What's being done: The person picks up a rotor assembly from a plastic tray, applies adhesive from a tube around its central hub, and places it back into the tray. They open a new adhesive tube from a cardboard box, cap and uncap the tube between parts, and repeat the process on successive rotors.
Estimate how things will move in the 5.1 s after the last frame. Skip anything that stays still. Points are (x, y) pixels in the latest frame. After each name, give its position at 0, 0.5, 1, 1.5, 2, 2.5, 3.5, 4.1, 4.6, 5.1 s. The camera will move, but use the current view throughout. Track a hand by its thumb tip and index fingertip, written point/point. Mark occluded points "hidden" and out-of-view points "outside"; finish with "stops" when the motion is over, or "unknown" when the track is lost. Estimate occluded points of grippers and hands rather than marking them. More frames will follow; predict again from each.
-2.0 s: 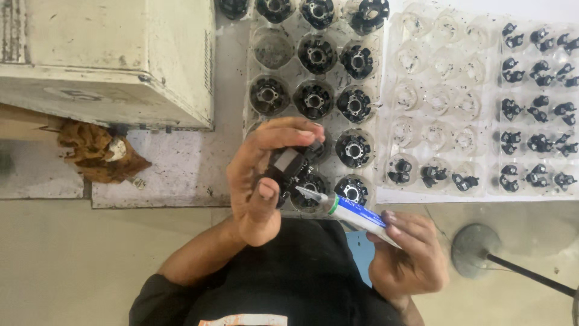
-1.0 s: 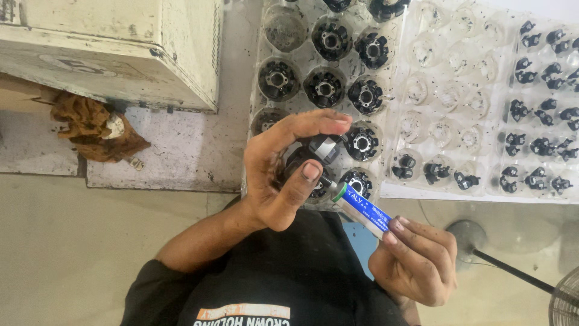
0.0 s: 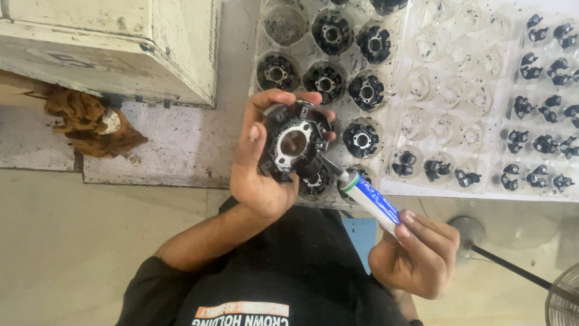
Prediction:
blue and white adhesive tube: (366, 197) (363, 193) (362, 189) (407, 180) (431, 167) (425, 177) (373, 215) (376, 218) (379, 219) (391, 220)
black rotor assembly: (294, 142) (294, 143) (297, 139) (277, 28) (284, 25) stops
black rotor assembly: (332, 33) (332, 33) (332, 33) (332, 33) (349, 31) (389, 73) (349, 171) (345, 169) (343, 165) (323, 162)
left hand: (254, 128)/(290, 106) (258, 121)/(291, 106) (265, 110)/(302, 103) (257, 5)/(274, 4) (332, 34)/(328, 29) (364, 98)/(357, 65) (328, 188)/(349, 155) (326, 179)/(349, 152) (331, 174)/(351, 150) (288, 148)/(315, 129)
right hand: (398, 215)/(404, 228) (399, 210)/(398, 224) (393, 203)/(396, 216) (420, 195)/(437, 193) (441, 181)/(442, 169) (427, 192)/(438, 181) (399, 225)/(402, 239) (406, 231)/(404, 246) (402, 230)/(404, 244) (412, 241)/(425, 251)

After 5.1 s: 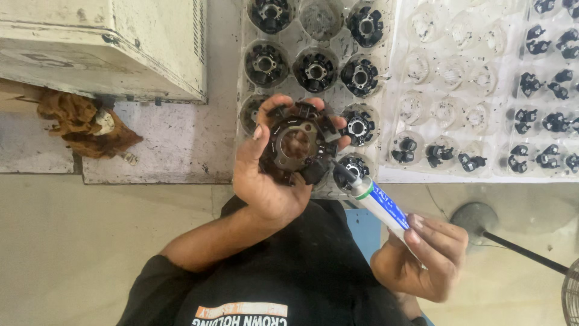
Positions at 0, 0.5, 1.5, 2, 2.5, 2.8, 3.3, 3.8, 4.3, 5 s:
blue and white adhesive tube: (378, 203) (370, 201) (412, 196) (452, 178) (477, 167) (457, 171) (421, 198) (361, 204) (335, 227) (329, 227)
black rotor assembly: (298, 144) (301, 148) (297, 62) (332, 22) (321, 20) stops
black rotor assembly: (360, 76) (360, 76) (360, 76) (360, 76) (360, 76) (360, 76) (313, 80) (275, 122) (238, 182) (253, 192)
left hand: (257, 130)/(287, 109) (265, 126)/(300, 112) (274, 40)/(299, 36) outside (370, 68)/(381, 59) (362, 63)/(377, 47) (329, 88)/(330, 60) (219, 102)/(282, 75) (172, 237)/(237, 154) (223, 233)/(258, 174)
right hand: (400, 224)/(413, 233) (395, 214)/(400, 226) (422, 207)/(441, 216) (461, 197)/(485, 203) (490, 187)/(501, 177) (463, 189)/(468, 173) (422, 210)/(448, 209) (373, 214)/(394, 227) (349, 230)/(366, 248) (358, 241)/(358, 256)

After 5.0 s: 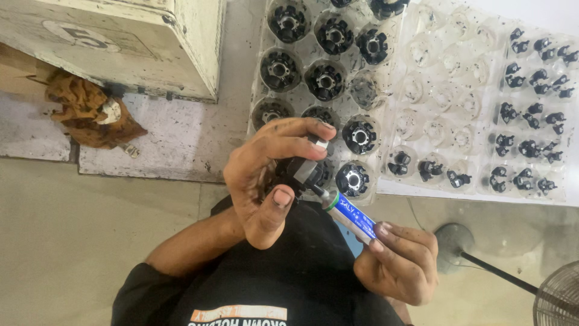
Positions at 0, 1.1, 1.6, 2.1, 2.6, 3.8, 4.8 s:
blue and white adhesive tube: (351, 216) (357, 229) (364, 226) (363, 217) (376, 195) (480, 184) (382, 205)
black rotor assembly: (301, 167) (297, 176) (298, 171) (298, 164) (308, 142) (366, 91) (366, 91)
black rotor assembly: (372, 45) (372, 45) (372, 45) (372, 45) (372, 45) (383, 53) (337, 149)
left hand: (291, 191)/(315, 146) (259, 179)/(298, 156) (259, 156)/(296, 138) (266, 144)/(301, 131) (280, 118)/(312, 113) (398, 63)/(391, 46) (337, 151)/(366, 126)
right hand: (379, 229)/(380, 242) (378, 240)/(388, 258) (379, 238)/(394, 253) (378, 225)/(391, 240) (384, 209)/(403, 216) (488, 197)/(492, 187) (390, 211)/(410, 227)

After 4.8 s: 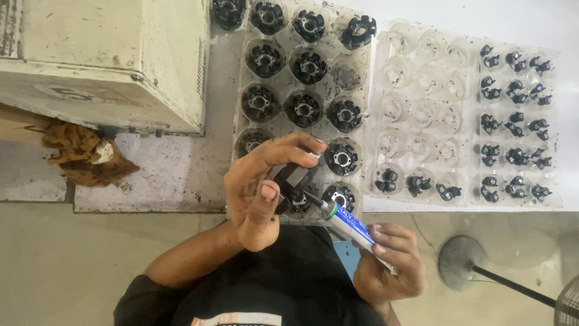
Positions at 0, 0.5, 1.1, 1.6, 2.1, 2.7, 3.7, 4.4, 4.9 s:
blue and white adhesive tube: (351, 227) (333, 237) (333, 242) (333, 245) (341, 248) (346, 253) (435, 220) (455, 188) (441, 178)
black rotor assembly: (291, 179) (279, 195) (278, 194) (277, 188) (282, 190) (288, 194) (315, 86) (346, 74) (346, 74)
black rotor assembly: (358, 31) (358, 31) (358, 31) (358, 31) (358, 31) (358, 31) (358, 31) (363, 30) (349, 67)
left hand: (268, 187)/(307, 159) (259, 196)/(293, 173) (254, 195)/(290, 176) (236, 167)/(273, 160) (245, 175)/(279, 160) (256, 179)/(288, 168) (309, 65)/(321, 65) (387, 42)/(372, 29) (378, 62)/(360, 68)
right hand: (360, 232)/(378, 248) (354, 245)/(357, 260) (354, 254)/(360, 271) (351, 256)/(362, 272) (356, 256)/(369, 276) (358, 261)/(372, 280) (437, 229)/(464, 239) (458, 200)/(481, 203) (448, 187)/(454, 179)

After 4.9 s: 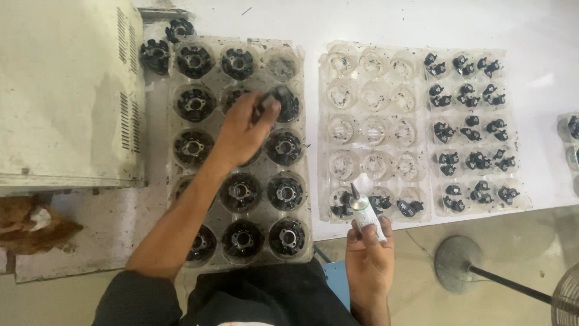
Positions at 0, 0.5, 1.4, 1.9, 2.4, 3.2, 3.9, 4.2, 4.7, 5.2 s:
blue and white adhesive tube: (366, 216) (283, 222) (223, 322) outside outside outside outside outside (286, 297) (341, 232)
black rotor assembly: (270, 107) (255, 255) (114, 272) (102, 304) (125, 301) (129, 291) (168, 263) (172, 256) (213, 128) (279, 60)
left hand: (276, 111)/(269, 112) (237, 313)/(233, 274) outside/(42, 283) outside/(33, 324) outside/(68, 316) outside/(52, 294) (86, 273)/(126, 251) (94, 260)/(137, 242) (182, 112)/(203, 113) (270, 25)/(268, 30)
right hand: (372, 228)/(381, 215) (289, 230)/(286, 217) outside outside outside outside outside outside (285, 302)/(309, 321) (343, 244)/(364, 248)

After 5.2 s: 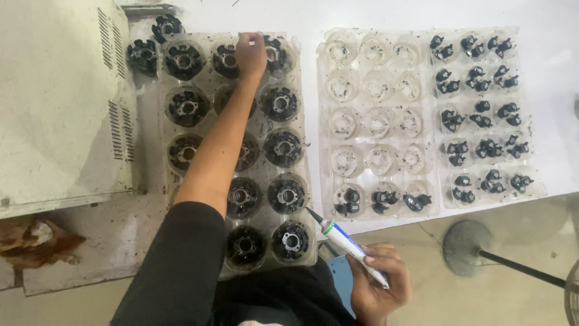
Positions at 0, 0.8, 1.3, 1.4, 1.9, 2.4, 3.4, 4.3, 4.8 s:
blue and white adhesive tube: (346, 243) (330, 234) (316, 261) (283, 284) outside outside outside outside (246, 317)
black rotor assembly: (227, 60) (229, 59) (204, 158) (167, 204) (135, 285) (130, 303) (155, 276) (181, 262) (195, 250)
left hand: (261, 19)/(260, 24) (240, 70)/(226, 69) (164, 169)/(189, 144) (111, 259)/(129, 183) outside/(106, 282) outside/(106, 307) (65, 288)/(115, 264) (120, 264)/(158, 247) (138, 244)/(177, 235)
right hand: (348, 254)/(370, 260) (334, 248)/(353, 250) (315, 277)/(337, 269) (283, 298)/(311, 299) outside outside outside outside (260, 323)/outside

